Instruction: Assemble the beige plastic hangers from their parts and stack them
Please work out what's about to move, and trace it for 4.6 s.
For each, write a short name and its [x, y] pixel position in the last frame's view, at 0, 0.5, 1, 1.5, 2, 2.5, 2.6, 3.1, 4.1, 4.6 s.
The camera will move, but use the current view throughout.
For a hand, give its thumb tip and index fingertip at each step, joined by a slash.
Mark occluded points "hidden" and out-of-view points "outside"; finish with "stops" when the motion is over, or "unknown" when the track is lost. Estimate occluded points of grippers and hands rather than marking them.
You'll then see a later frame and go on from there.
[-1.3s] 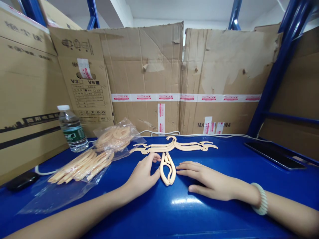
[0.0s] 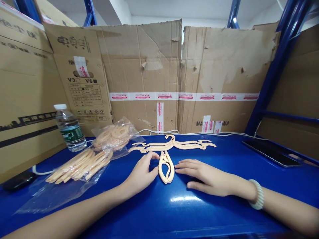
beige folding plastic hanger: [172, 145] [172, 145] [172, 145] [172, 145] [172, 145] [172, 145] [173, 145] [177, 146] [189, 126] [171, 144]
left hand: [156, 166]/[160, 160] [156, 167]/[160, 160] [158, 167]/[161, 160] [158, 166]/[161, 160] [158, 166]/[161, 160] [158, 166]/[162, 160] [158, 166]/[162, 160] [158, 166]/[162, 160] [153, 159]/[151, 147] [159, 162]/[161, 156]
right hand: [188, 187]/[175, 174] [200, 172]/[206, 172] [201, 170]/[209, 170] [202, 165]/[204, 170] [195, 153]/[196, 161] [201, 153]/[192, 146] [200, 153]/[192, 147] [198, 152]/[198, 154] [209, 139]/[207, 139] [197, 154]/[195, 155]

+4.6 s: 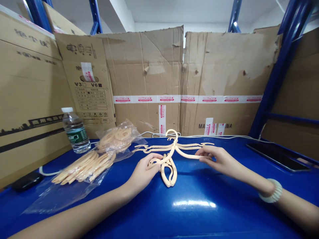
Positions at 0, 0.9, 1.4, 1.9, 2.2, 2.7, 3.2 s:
beige folding plastic hanger: [174, 147] [173, 145] [175, 148] [180, 181] [178, 181] [181, 178] [181, 181]
left hand: [161, 165]/[163, 159] [161, 161]/[161, 157] [159, 157]/[154, 151] [169, 165]/[165, 158] [168, 167]/[162, 162] [175, 178]/[175, 166] [172, 181]/[178, 169]
right hand: [200, 157]/[198, 158] [209, 151]/[198, 147] [202, 150]/[197, 147] [196, 171]/[192, 168] [198, 184]/[182, 170] [199, 184]/[183, 169] [200, 190]/[185, 175]

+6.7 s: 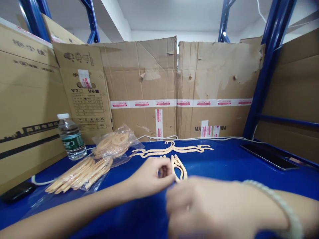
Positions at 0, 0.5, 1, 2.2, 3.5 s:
left hand: [173, 178]/[169, 181] [156, 169]/[156, 170] [156, 170]/[156, 171] [156, 166]/[155, 157] [155, 163]/[155, 158]
right hand: [179, 208]/[176, 211] [195, 155]/[188, 150] [195, 154]/[195, 156] [199, 159]/[197, 159] [196, 158]/[189, 150]

